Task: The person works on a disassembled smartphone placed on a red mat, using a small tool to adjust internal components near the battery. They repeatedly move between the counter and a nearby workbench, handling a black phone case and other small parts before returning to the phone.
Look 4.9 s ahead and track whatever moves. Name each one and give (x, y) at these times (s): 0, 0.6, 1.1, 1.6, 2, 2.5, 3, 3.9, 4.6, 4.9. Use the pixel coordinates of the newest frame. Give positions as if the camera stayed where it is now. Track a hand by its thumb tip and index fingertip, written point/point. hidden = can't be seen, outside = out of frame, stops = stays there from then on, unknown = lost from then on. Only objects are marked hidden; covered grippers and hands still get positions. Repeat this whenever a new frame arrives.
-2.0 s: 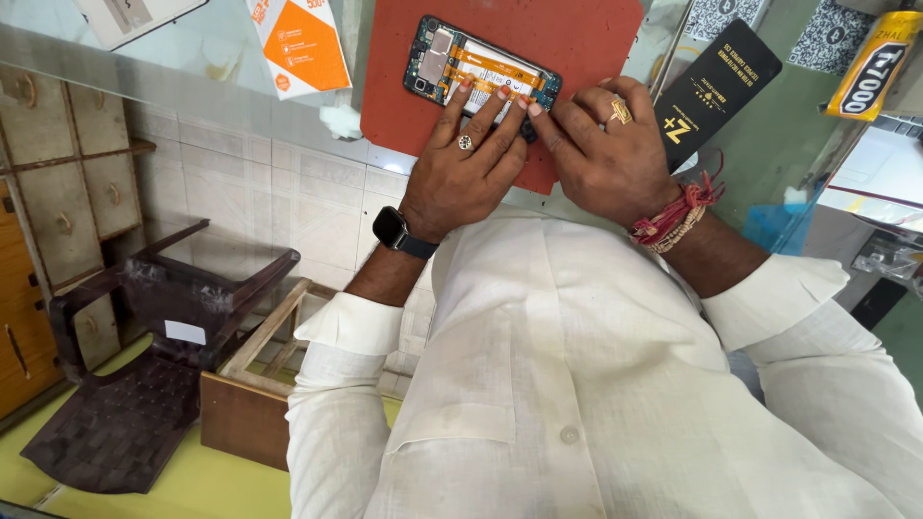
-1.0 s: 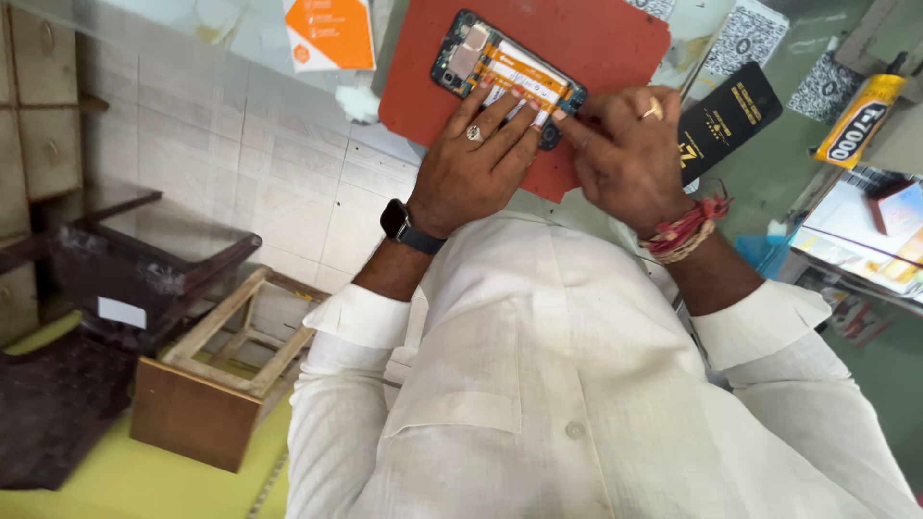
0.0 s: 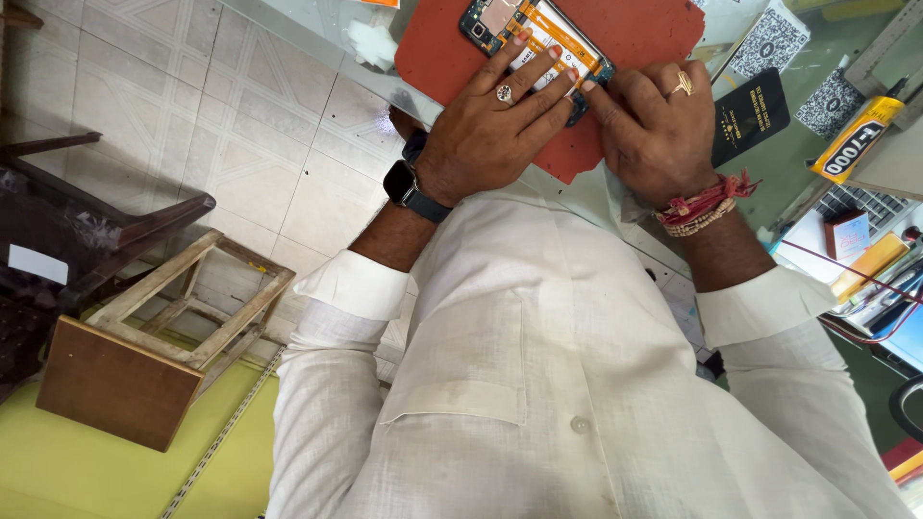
left hand: (555, 123)/(565, 100) (557, 131)/(566, 111) (561, 151)/(566, 107) (551, 159)/(564, 113) (547, 150)/(554, 116) (539, 124)/(554, 101) (525, 148)/(563, 92) (529, 180)/(561, 88) (547, 132)/(562, 65) (546, 132)/(559, 74)
right hand: (612, 104)/(589, 84) (617, 111)/(589, 85) (635, 127)/(615, 94) (619, 141)/(633, 91) (566, 122)/(588, 84) (570, 121)/(588, 81) (575, 128)/(592, 84) (575, 126)/(594, 99) (626, 372)/(623, 379) (644, 360)/(645, 362)

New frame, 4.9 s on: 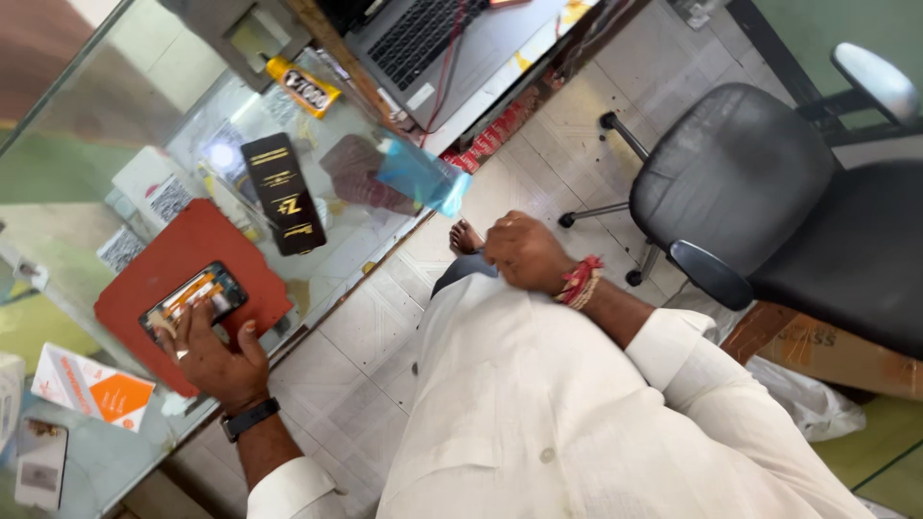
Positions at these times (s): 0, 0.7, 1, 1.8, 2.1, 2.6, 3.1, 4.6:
folded banknotes: hidden hidden (44, 232) (44, 232) (44, 232) (75, 181) (157, 160) outside
left hand: (249, 316)/(208, 303) (271, 321)/(214, 302) (275, 321)/(212, 304) (268, 319)/(209, 306) (246, 324)/(197, 308) (244, 329)/(197, 308) (237, 326)/(194, 307) (734, 18)/outside
right hand: (503, 261)/(498, 265) (474, 220)/(469, 222) (461, 242)/(455, 247) (335, 227)/(342, 218) (203, 180)/(202, 163) (103, 116)/(142, 116) (200, 126)/(197, 113) (739, 17)/(735, 10)

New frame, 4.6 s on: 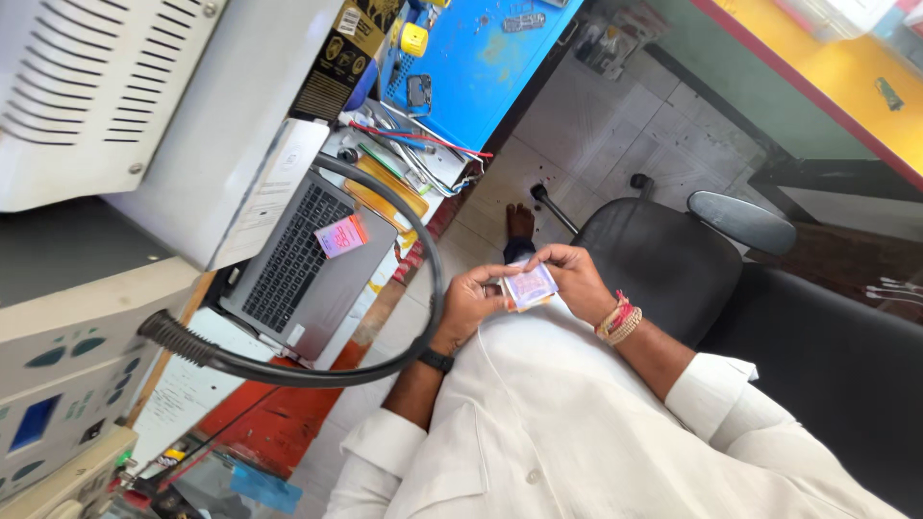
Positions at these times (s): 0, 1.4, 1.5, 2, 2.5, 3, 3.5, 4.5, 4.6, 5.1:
folded banknotes: (529, 285) (566, 67) (568, 66) (579, 74) (547, 71) hidden hidden hidden hidden hidden
small narrow black phone part: (524, 22) (524, 22) (524, 22) (524, 22) (524, 22) (524, 22) (523, 38) (457, 291) (452, 295) (411, 345)
left hand: (512, 299)/(516, 270) (429, 381)/(429, 382) (425, 378)/(419, 377) (421, 397)/(425, 396) (414, 400)/(417, 403) (418, 398)/(428, 405) (422, 387)/(421, 382) (457, 294)/(451, 270) (444, 290)/(448, 263) (417, 333)/(432, 337)
right hand: (533, 268)/(525, 267) (574, 61)/(574, 65) (577, 61)/(581, 68) (598, 71)/(593, 74) (556, 70)/(571, 51) (567, 32)/(576, 22) (529, 48)/(534, 28) (458, 274)/(460, 274) (453, 295)/(455, 288) (493, 99)/(493, 95)

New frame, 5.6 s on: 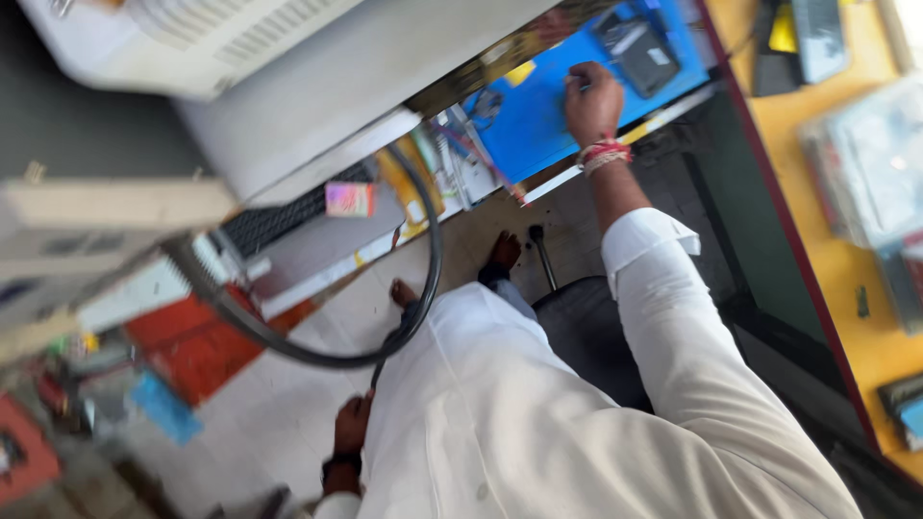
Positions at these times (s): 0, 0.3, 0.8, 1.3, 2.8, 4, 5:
left hand: (376, 384)/(370, 407) (380, 380)/(381, 397) (375, 383)/(381, 383) (378, 376)/(385, 380) (365, 350)/(355, 363) (283, 434)/(298, 420) (355, 389)/(361, 382)
right hand: (571, 75)/(574, 69) (508, 147)/(518, 151) (490, 182)/(490, 169) (515, 186)/(513, 176) (510, 174)/(513, 172) (322, 414)/(317, 411) (489, 144)/(509, 121)

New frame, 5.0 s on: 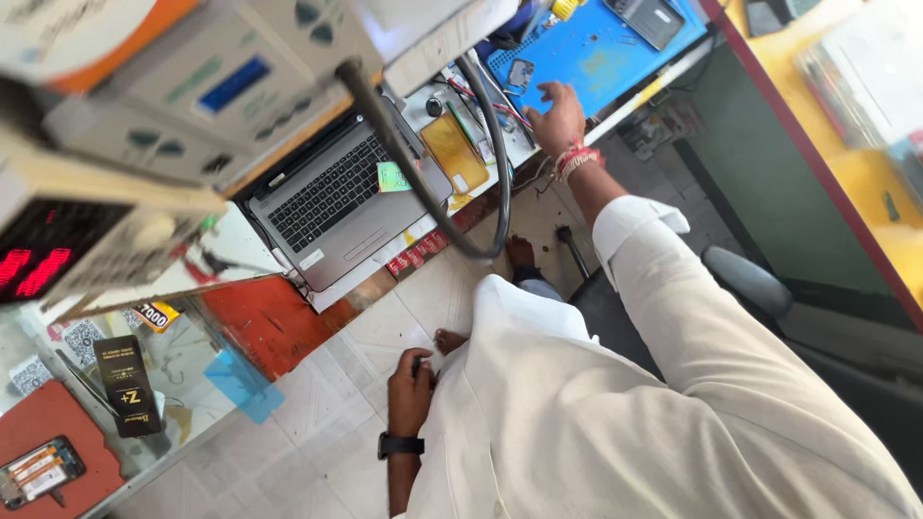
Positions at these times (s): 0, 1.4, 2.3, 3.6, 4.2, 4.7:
small narrow black phone part: (418, 366) (376, 392) outside hidden hidden hidden
black motherboard cover with flex cable: (519, 74) (398, 347) outside (8, 458) outside (17, 397)
left hand: (427, 365)/(430, 358) (392, 383)/(390, 378) outside/(154, 510) outside outside (44, 499)/(19, 496)
right hand: (526, 112)/(542, 89) (415, 365)/(388, 328) outside (9, 451)/outside outside (18, 390)/(15, 382)

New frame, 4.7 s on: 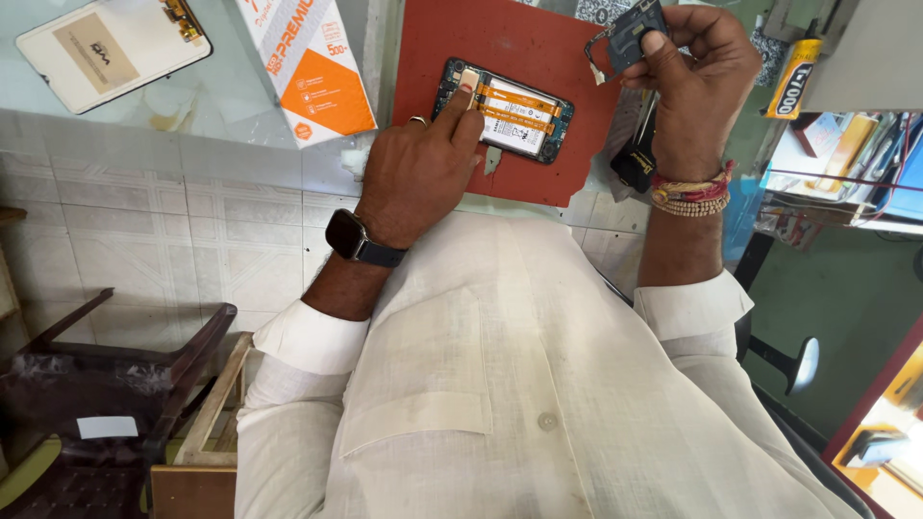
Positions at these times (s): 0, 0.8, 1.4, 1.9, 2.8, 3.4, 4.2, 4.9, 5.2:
black motherboard cover with flex cable: (633, 35) (479, 74) (470, 91) (465, 91) stops
left hand: (478, 155)/(464, 127) (389, 179)/(375, 164) (417, 186)/(419, 177) (412, 186)/(414, 178) (423, 190)/(425, 183) (421, 189)/(421, 182) (438, 185)/(438, 179) (432, 185)/(434, 177) (431, 182)/(430, 174)
right hand: (652, 30)/(664, 19) (498, 63)/(504, 54) (484, 76)/(491, 67) (481, 77)/(488, 66) (478, 76)/(488, 64) stops

